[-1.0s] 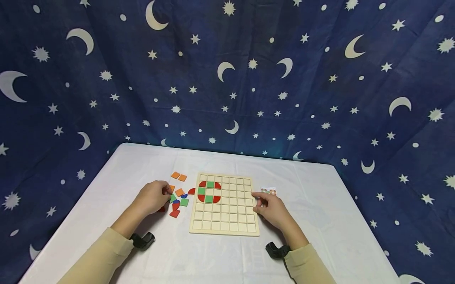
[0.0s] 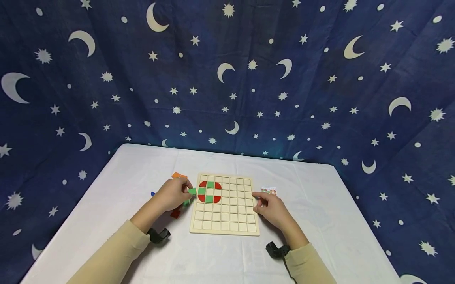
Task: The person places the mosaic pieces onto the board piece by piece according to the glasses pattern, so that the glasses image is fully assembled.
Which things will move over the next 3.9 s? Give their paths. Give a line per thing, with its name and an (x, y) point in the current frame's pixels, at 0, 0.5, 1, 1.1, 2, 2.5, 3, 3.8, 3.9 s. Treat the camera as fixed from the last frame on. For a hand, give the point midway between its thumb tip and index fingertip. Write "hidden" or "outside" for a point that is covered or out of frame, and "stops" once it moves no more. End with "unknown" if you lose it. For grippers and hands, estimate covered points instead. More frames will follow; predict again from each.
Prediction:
green square tile: (193, 191) (213, 192) (218, 192) stops
green square tile: (186, 203) (186, 203) (186, 203) (186, 203) (186, 203) (185, 202) (186, 204) (208, 195) (214, 193)
left hand: (192, 194) (212, 195) (217, 193) (218, 193) (195, 190) (187, 202) (186, 206) (208, 197) (214, 196)

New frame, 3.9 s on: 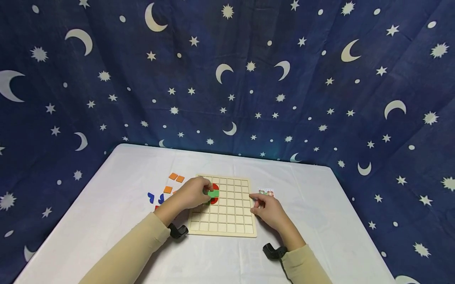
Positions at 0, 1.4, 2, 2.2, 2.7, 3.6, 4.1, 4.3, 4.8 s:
green square tile: (212, 194) (224, 194) stops
orange square tile: (173, 176) (173, 176) (173, 177) (173, 177) (173, 178) (179, 181) (209, 190) (220, 192) (231, 194)
left hand: (211, 197) (222, 199) (191, 185) (180, 180) (172, 180) (180, 184) (209, 193) (220, 195) (232, 196)

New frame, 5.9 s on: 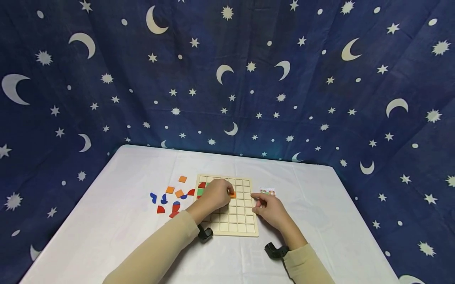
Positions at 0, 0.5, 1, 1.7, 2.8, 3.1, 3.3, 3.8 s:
red quarter-circle tile: (191, 192) (191, 192) (191, 192) (190, 189) (230, 191) (233, 187) stops
left hand: (231, 197) (206, 186) (191, 195) (192, 193) (232, 193) (236, 191) (235, 190) (233, 188)

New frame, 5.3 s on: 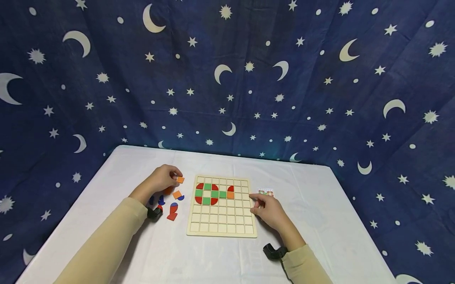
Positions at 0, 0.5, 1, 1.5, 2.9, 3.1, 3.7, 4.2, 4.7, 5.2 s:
orange square tile: (180, 180) (183, 180) (203, 185) (229, 189) (237, 189) stops
left hand: (181, 182) (185, 182) (205, 187) (231, 192) (238, 190) (233, 186) (202, 184) (183, 194) (176, 207) (175, 218)

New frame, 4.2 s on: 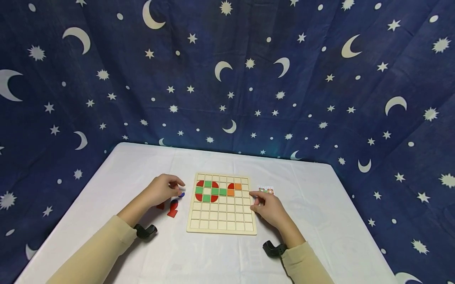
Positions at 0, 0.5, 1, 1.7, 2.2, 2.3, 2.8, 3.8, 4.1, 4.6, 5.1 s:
red quarter-circle tile: (172, 214) (172, 214) (174, 213) (176, 217) (176, 218) (176, 219) (179, 220) (220, 203) (227, 200) (231, 199) (232, 200)
left hand: (184, 191) (176, 204) (175, 215) (175, 220) (176, 223) (176, 223) (180, 224) (222, 206) (229, 203) stops

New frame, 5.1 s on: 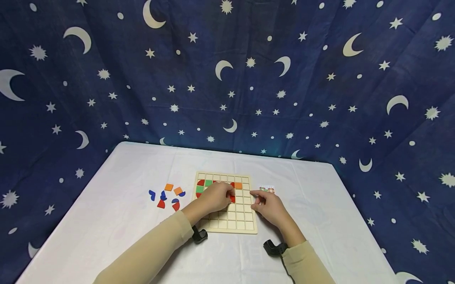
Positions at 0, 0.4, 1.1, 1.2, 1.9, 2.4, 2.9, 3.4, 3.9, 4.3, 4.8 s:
orange square tile: (169, 187) (169, 187) (170, 188) (170, 188) (170, 188) (175, 187) (199, 196) (226, 203) (239, 198) stops
left hand: (233, 200) (221, 198) (184, 191) (176, 190) (172, 190) (177, 190) (200, 199) (228, 206) (241, 203) (242, 203) (236, 202)

